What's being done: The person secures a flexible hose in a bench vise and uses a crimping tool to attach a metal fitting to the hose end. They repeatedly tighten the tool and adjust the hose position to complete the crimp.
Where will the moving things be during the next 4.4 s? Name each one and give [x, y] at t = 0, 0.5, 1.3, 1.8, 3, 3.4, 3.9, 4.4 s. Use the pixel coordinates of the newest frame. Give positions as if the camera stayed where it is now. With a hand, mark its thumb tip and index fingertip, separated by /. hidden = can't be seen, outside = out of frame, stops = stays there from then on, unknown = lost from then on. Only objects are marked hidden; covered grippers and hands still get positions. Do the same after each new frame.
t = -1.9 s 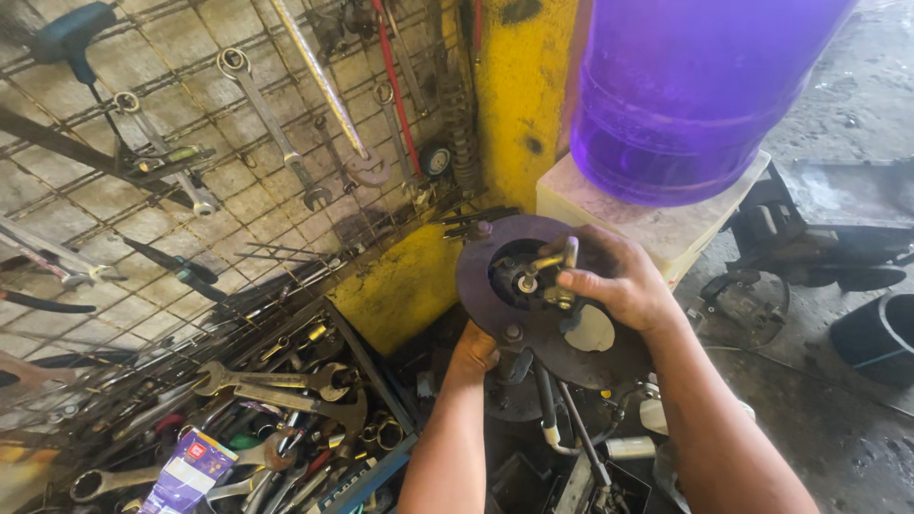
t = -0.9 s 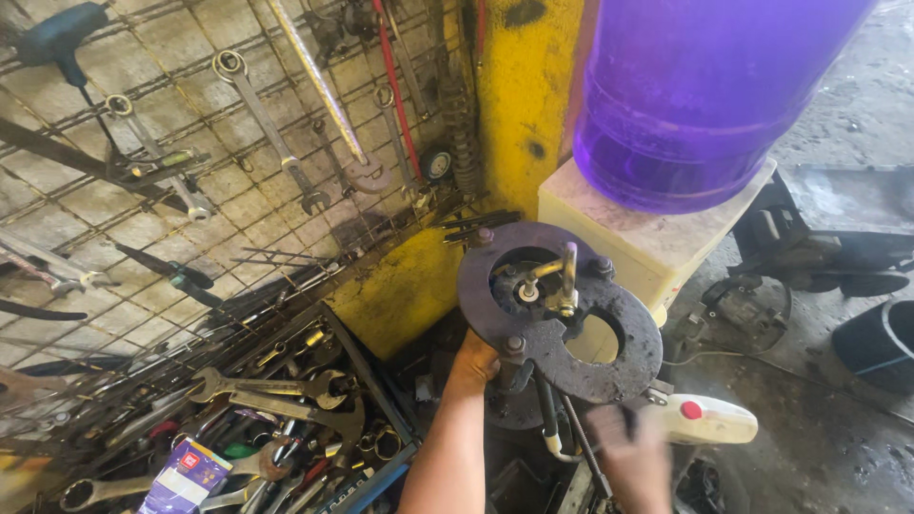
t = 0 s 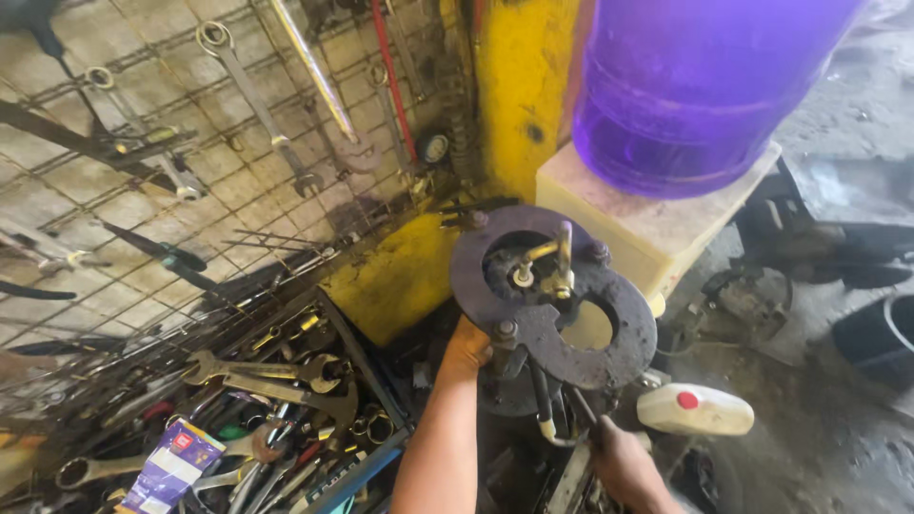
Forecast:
black rubber hose with bent metal fittings: [537, 258] [548, 266] [548, 271] [542, 265] [563, 245] [570, 246] [553, 258] [557, 253]
long steel jack handle rod: [594, 421] [586, 419] [591, 416] [570, 417] [609, 405] [596, 429] [590, 422] hidden
left hand: [508, 295]/[520, 291] [510, 304]/[523, 305] [505, 294]/[519, 294] [504, 298]/[519, 300] [576, 256]/[568, 250] [578, 250]/[567, 243] [564, 262]/[554, 256] [568, 254]/[559, 248]
right hand: [592, 437]/[598, 431] [585, 442]/[593, 431] [590, 439]/[595, 426] [566, 436]/[572, 425] [585, 430]/[590, 427] [585, 440]/[595, 422] [590, 426]/[598, 424] [580, 431]/[591, 430]

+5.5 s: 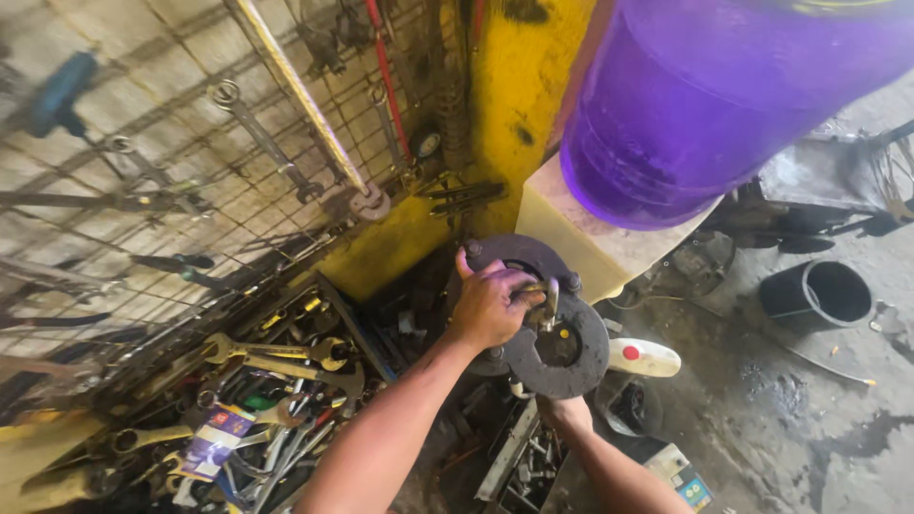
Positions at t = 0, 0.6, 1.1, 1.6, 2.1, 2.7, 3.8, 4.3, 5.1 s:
long steel jack handle rod: [550, 403] [552, 404] [553, 405] [563, 409] [562, 419] [562, 429] [561, 426] [505, 430] [504, 408]
left hand: [542, 299]/[536, 291] [551, 288]/[541, 281] [543, 301]/[536, 292] [548, 300]/[540, 293] [551, 295]/[546, 287] [554, 297]/[546, 289] [553, 299]/[537, 287] [553, 295]/[534, 272] [555, 298]/[536, 281]
right hand: [541, 390]/[537, 374] [539, 406]/[544, 396] [544, 409]/[558, 422] [553, 409]/[565, 420] [559, 409]/[562, 419] [559, 428]/[564, 435] [566, 480]/[576, 502] [517, 476]/[506, 493] [508, 443]/[494, 468]

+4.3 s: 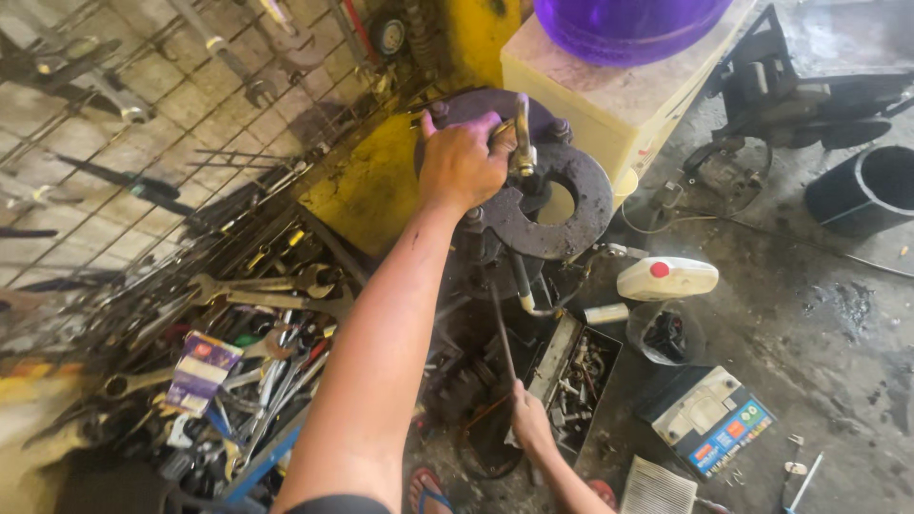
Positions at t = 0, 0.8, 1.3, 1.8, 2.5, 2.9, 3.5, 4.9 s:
black rubber hose with bent metal fittings: [510, 130] [514, 131] [510, 129] [512, 128] [517, 119] [519, 117] [517, 115] [495, 98]
long steel jack handle rod: [504, 340] [503, 318] [500, 316] [501, 318] [511, 315] [510, 317] [508, 328] [657, 356]
left hand: [518, 132]/[497, 118] [518, 132]/[499, 126] [517, 132]/[497, 133] [519, 129]/[499, 125] [516, 121]/[494, 145] [516, 120]/[494, 145] [516, 121]/[494, 147] [491, 115]/[473, 116]
right hand: [520, 384]/[511, 404] [509, 353]/[496, 381] [507, 354]/[497, 378] [505, 351]/[495, 374] [512, 349]/[504, 370] [516, 350]/[508, 372] [513, 358]/[503, 384] [637, 422]/[645, 427]

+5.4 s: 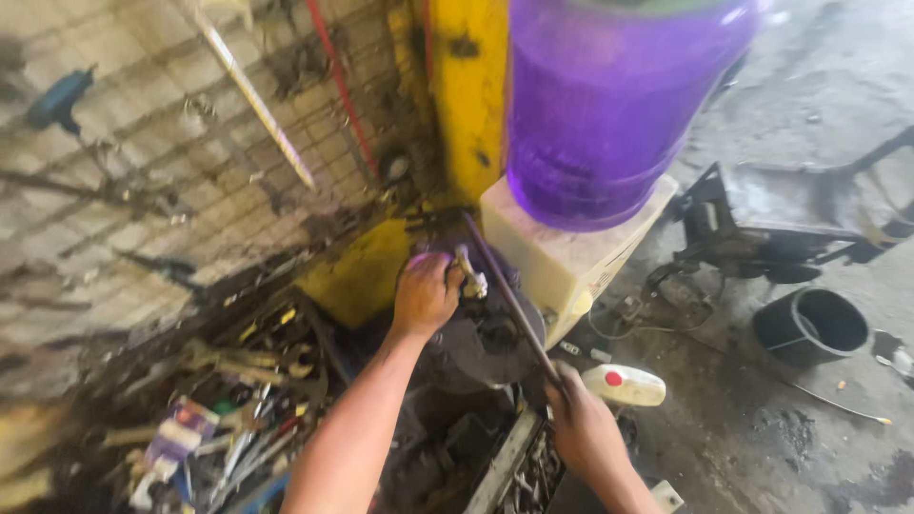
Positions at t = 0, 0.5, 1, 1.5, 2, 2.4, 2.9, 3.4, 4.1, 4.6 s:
black rubber hose with bent metal fittings: [464, 261] [463, 262] [477, 256] [473, 223] [480, 215] [513, 209] [466, 257] [428, 276] [423, 275] [414, 271]
long steel jack handle rod: [517, 307] [486, 302] [505, 310] stops
left hand: [459, 270]/[450, 262] [465, 268]/[454, 262] [477, 258]/[463, 253] [459, 234]/[449, 235] [466, 234]/[458, 234] [499, 228]/[484, 231] [483, 261]/[475, 251] [460, 250]/[459, 268] stops
right hand: [556, 399]/[563, 374] [515, 362]/[534, 325] [576, 406]/[577, 399] [478, 372]/[482, 360] [468, 375]/[481, 357] [476, 377]/[484, 365] [482, 360]/[479, 343] [471, 339]/[480, 324] [476, 345]/[490, 329] [473, 344]/[474, 335]

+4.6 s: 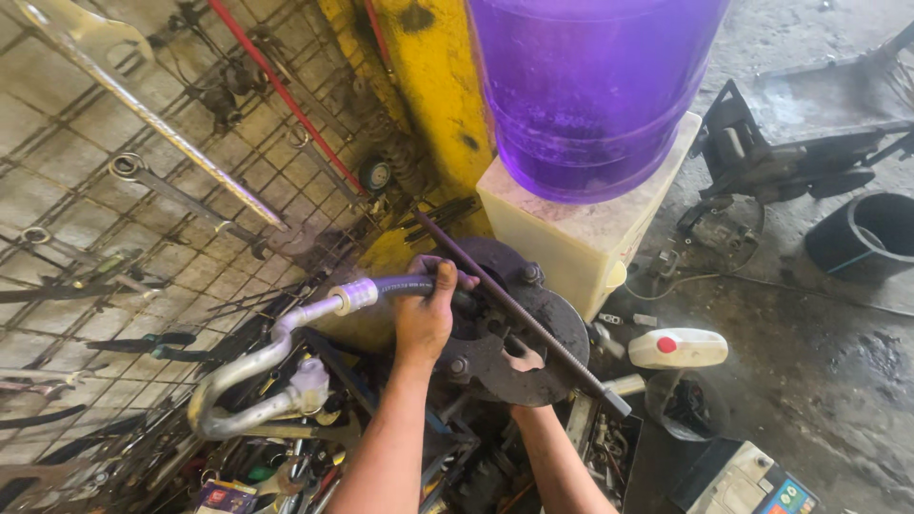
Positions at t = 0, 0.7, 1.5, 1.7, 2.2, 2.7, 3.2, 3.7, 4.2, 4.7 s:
black rubber hose with bent metal fittings: [411, 286] [394, 278] [417, 282] [411, 280] [399, 277] [427, 297] [424, 300] [429, 297] [433, 287] [423, 278]
long steel jack handle rod: [520, 313] [520, 313] [520, 313] [520, 313] [520, 313] [520, 313] [520, 313] [520, 313] [520, 313] [656, 398]
left hand: [450, 265]/[452, 273] [430, 260]/[437, 264] [463, 258]/[460, 273] [461, 256]/[458, 271] [451, 254]/[453, 270] [485, 273]/[474, 286] [483, 280]/[469, 292] [482, 282]/[466, 292] [485, 286]/[467, 271] [482, 282]/[462, 257]
right hand: [499, 347]/[498, 335] [491, 347]/[496, 328] [491, 337]/[492, 318] [493, 343]/[491, 324] [528, 330]/[500, 319] [531, 326]/[495, 317] [533, 325]/[500, 324] [517, 333]/[500, 326] [533, 463]/[548, 433] [646, 454]/[646, 442]

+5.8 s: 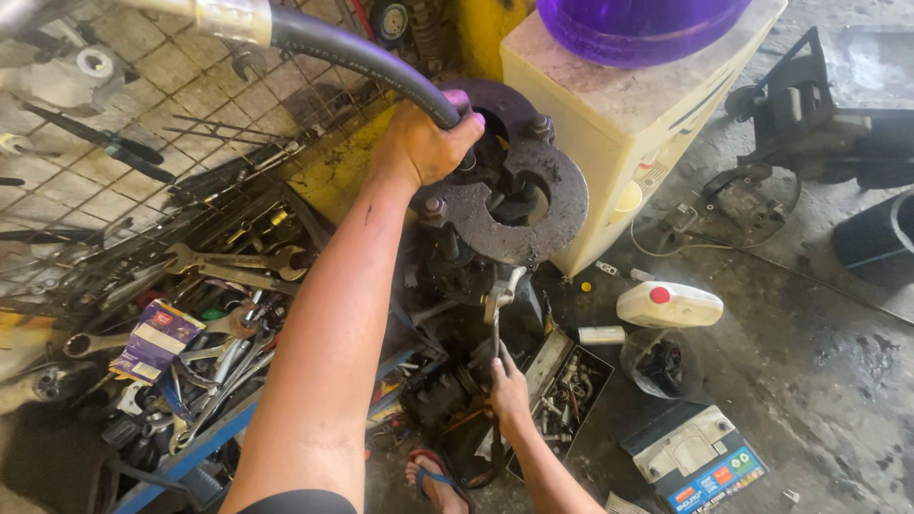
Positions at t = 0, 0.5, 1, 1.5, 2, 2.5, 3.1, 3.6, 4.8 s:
black rubber hose with bent metal fittings: [417, 89] [418, 90] [418, 93] [423, 95] [423, 97] [414, 101] [424, 109] [417, 106] [422, 83]
long steel jack handle rod: [497, 336] [491, 341] [494, 341] [490, 345] [490, 347] [504, 346] [538, 368] [523, 282] [536, 312]
right hand: [497, 361]/[501, 340] [487, 369]/[491, 349] [490, 371]/[494, 351] [495, 368]/[497, 350] [491, 376]/[493, 356] [506, 371]/[511, 346] [527, 340]/[526, 322] [527, 322]/[524, 295] [525, 330]/[528, 324]

